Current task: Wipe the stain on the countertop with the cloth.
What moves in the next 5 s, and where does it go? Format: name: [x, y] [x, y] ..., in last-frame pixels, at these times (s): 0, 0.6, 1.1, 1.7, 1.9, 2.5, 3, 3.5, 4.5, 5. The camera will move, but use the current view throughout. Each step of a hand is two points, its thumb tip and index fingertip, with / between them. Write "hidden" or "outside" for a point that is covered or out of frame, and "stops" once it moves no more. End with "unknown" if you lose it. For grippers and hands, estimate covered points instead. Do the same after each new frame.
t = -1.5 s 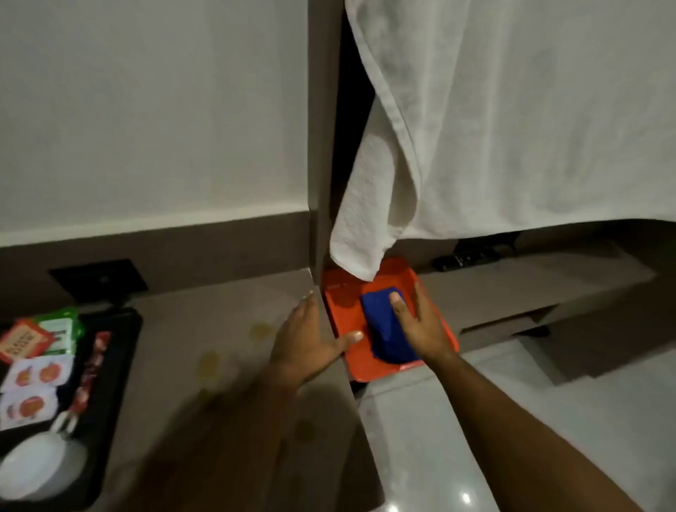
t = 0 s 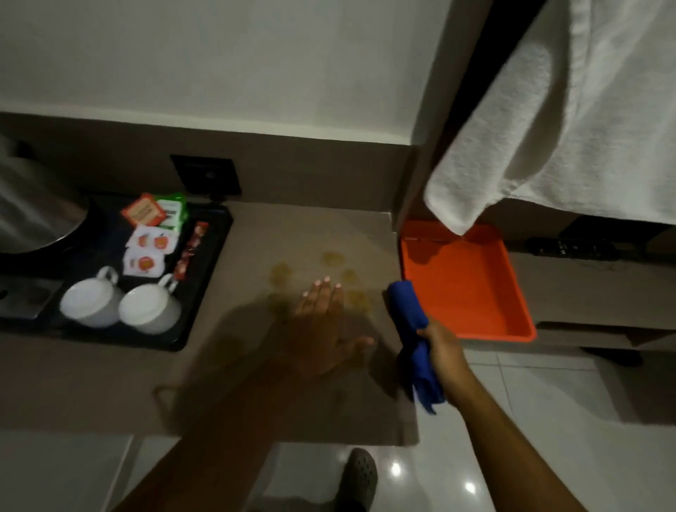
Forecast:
blue cloth: [415, 344] [360, 372] [321, 387] [328, 393] [332, 357] [261, 359] [241, 357] [330, 343] [353, 356] [350, 332]
left hand: [370, 336]/[339, 278] [168, 373]/[110, 359] [164, 365]/[97, 355] [151, 368]/[90, 354] [152, 365]/[89, 354] [152, 364]/[85, 350] [148, 366]/[89, 352] [148, 369]/[89, 353] [150, 362]/[87, 356] [152, 360]/[88, 353]
right hand: [420, 329]/[410, 325] [334, 364]/[342, 330] [296, 382]/[302, 344] [314, 393]/[312, 353] [310, 343]/[331, 314] [235, 360]/[240, 323] [213, 355]/[222, 319] [309, 331]/[335, 308] [339, 352]/[340, 317] [335, 331]/[337, 299]

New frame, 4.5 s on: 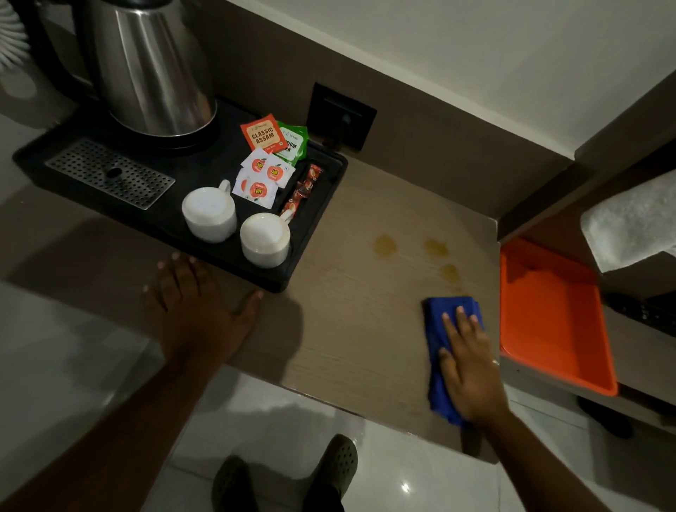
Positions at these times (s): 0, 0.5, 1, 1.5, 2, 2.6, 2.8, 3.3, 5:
blue cloth: [456, 357] [458, 332] [421, 313] [364, 272] [466, 275] [392, 221] [472, 242] [387, 256] [454, 398]
left hand: [257, 294]/[190, 266] [259, 293]/[191, 263] [260, 289]/[190, 261] [260, 288]/[191, 260] [258, 293]/[194, 267] [258, 291]/[188, 265] [265, 285]/[195, 259] [259, 291]/[190, 260] [261, 310]/[202, 279]
right hand: [443, 347]/[449, 312] [444, 325]/[448, 293] [405, 311]/[404, 277] [339, 266]/[349, 235] [454, 261]/[475, 250] [383, 217]/[384, 192] [460, 235]/[474, 219] [376, 256]/[378, 228] [445, 393]/[444, 354]

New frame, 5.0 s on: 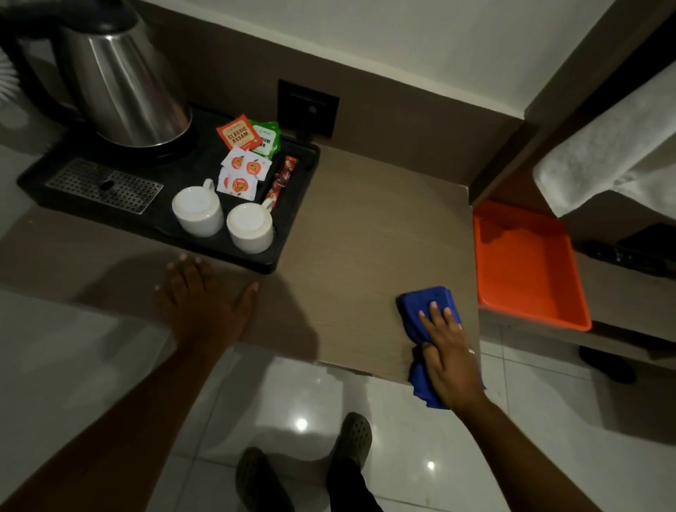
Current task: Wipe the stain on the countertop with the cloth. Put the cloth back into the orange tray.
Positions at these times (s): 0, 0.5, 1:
blue cloth: [436, 344] [516, 306] [580, 276]

